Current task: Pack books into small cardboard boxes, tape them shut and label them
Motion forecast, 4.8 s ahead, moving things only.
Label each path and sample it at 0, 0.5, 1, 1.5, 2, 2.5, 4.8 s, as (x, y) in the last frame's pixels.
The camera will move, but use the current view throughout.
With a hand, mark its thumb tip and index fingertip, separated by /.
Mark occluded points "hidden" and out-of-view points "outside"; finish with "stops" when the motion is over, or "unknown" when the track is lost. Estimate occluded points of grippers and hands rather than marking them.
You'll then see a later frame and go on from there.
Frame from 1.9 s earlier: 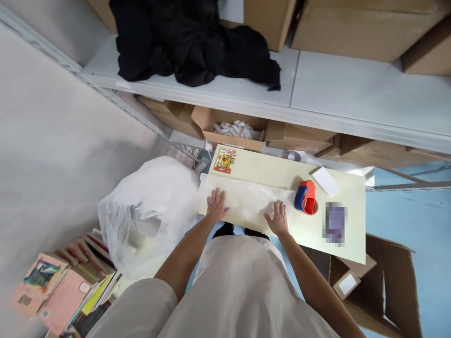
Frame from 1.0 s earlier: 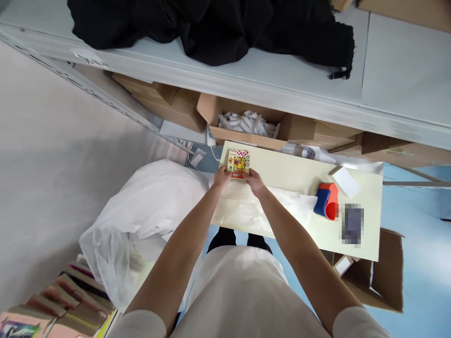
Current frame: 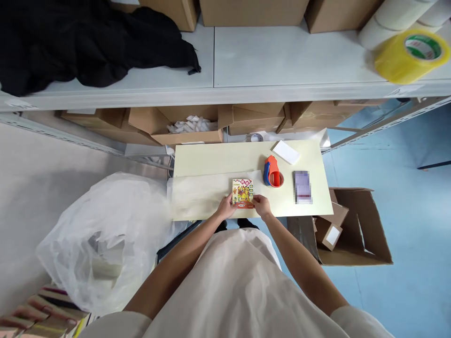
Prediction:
small colorful book: (242, 192) (242, 191) (242, 192) (246, 191) (241, 183) (232, 187) (221, 183)
left hand: (237, 205)/(235, 193) (240, 210)/(241, 197) (239, 211)/(240, 198) (243, 209)/(244, 195) (249, 193)/(246, 187) (225, 193)/(224, 188) (223, 195)/(221, 190)
right hand: (251, 199)/(251, 199) (257, 201)/(263, 190) (256, 194)/(253, 196) (251, 194)/(254, 193) (243, 196)/(245, 193) (235, 202)/(229, 195) (226, 194)/(229, 190)

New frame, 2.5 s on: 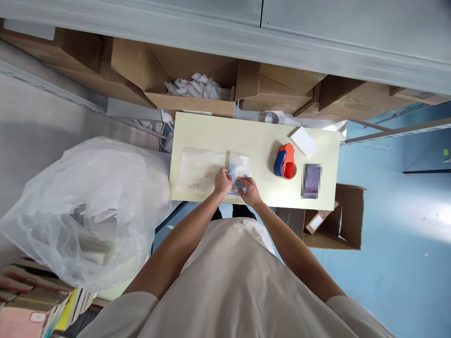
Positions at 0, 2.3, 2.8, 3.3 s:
small colorful book: (240, 173) (230, 167) (215, 162) (215, 167)
white foam wrapping sheet: (217, 171) (222, 169) (216, 161) (216, 168)
left hand: (231, 177)/(230, 172) (229, 181)/(226, 174) (207, 176)/(211, 176) (207, 176)/(209, 178)
right hand: (241, 189)/(236, 181) (234, 181)/(237, 176) (208, 181)/(213, 175) (223, 182)/(227, 173)

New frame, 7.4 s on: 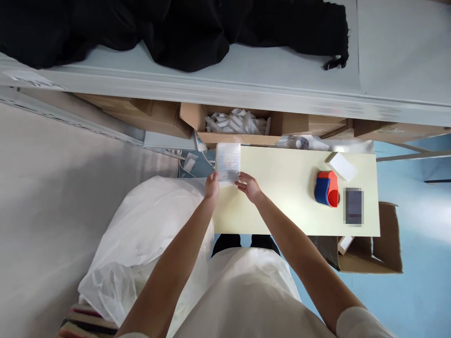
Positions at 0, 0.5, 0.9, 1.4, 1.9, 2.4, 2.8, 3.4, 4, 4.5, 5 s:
right hand: (240, 179)/(238, 173) (241, 179)/(240, 172) (239, 180)/(240, 170) (238, 178)/(232, 166) (233, 172)/(231, 160) (235, 187)/(232, 176) (242, 178)/(237, 169) (276, 144)/(273, 139) (278, 144)/(273, 143) (243, 181)/(243, 169) (234, 190)/(236, 179)

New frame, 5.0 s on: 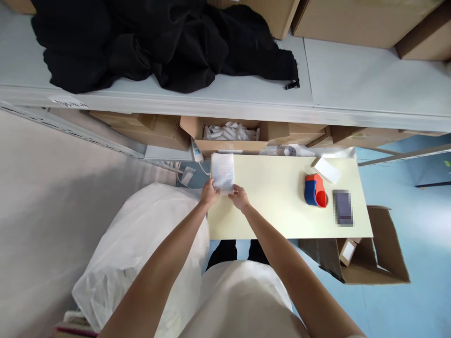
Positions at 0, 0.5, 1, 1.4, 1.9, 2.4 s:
left hand: (219, 189)/(215, 179) (218, 190)/(214, 182) (208, 148)/(209, 141) (209, 148)/(211, 146) (220, 174)/(218, 163) (242, 264)/(235, 247)
right hand: (229, 196)/(231, 186) (230, 196)/(229, 188) (269, 150)/(268, 141) (269, 147)/(266, 147) (254, 182)/(251, 169) (246, 236)/(238, 224)

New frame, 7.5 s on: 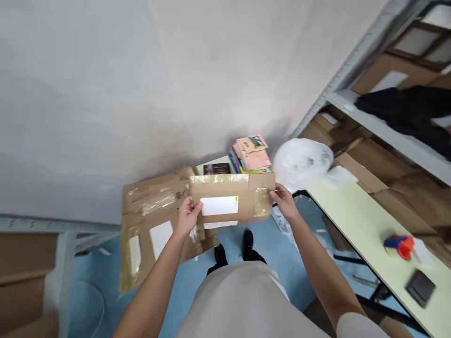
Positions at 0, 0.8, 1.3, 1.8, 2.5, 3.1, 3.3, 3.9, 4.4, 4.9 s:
small cardboard box with white label: (231, 198) (389, 218) (408, 207) (399, 198) (403, 204) (406, 209) (398, 210) (392, 211) (390, 211) (386, 213)
left hand: (204, 202)/(200, 198) (344, 203)/(339, 198) (375, 191)/(366, 185) (370, 188)/(366, 175) (376, 191)/(371, 194) (373, 196)/(372, 198) (369, 198)/(370, 193) (374, 204)/(367, 199) (369, 207)/(364, 203) (359, 201)/(358, 193)
right hand: (271, 192)/(269, 184) (426, 243)/(418, 239) (430, 231)/(424, 231) (422, 221)/(416, 223) (411, 224)/(416, 218) (416, 233)/(417, 227) (406, 231)/(409, 222) (396, 228)/(400, 222) (393, 228)/(390, 225) (396, 231)/(398, 221)

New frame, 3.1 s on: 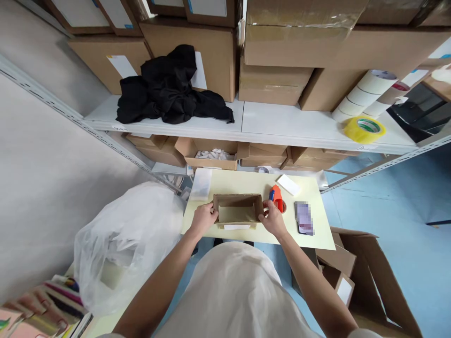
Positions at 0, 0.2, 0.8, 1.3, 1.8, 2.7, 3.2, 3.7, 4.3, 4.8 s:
small cardboard box with white label: (237, 210) (237, 210) (236, 214) (235, 215) (237, 215) (245, 213) (240, 213) (229, 218) stops
orange and blue tape dispenser: (276, 198) (276, 198) (276, 198) (276, 198) (276, 198) (276, 197) (264, 189) (252, 206) (248, 203) (249, 203)
left hand: (215, 212)/(218, 211) (218, 211)/(220, 199) (225, 214)/(224, 203) (223, 222)/(223, 212) (219, 214)/(216, 202) (237, 225)/(234, 205) (233, 224)/(234, 207) (229, 199)/(230, 197) (230, 200)/(229, 203) (210, 200)/(208, 204)
right hand: (262, 216)/(261, 207) (259, 215)/(257, 201) (254, 217)/(254, 205) (250, 225)/(251, 217) (259, 215)/(253, 202) (270, 206)/(273, 198) (272, 194)/(269, 189) (256, 196)/(257, 203) (251, 195)/(253, 201) (251, 195)/(252, 200)

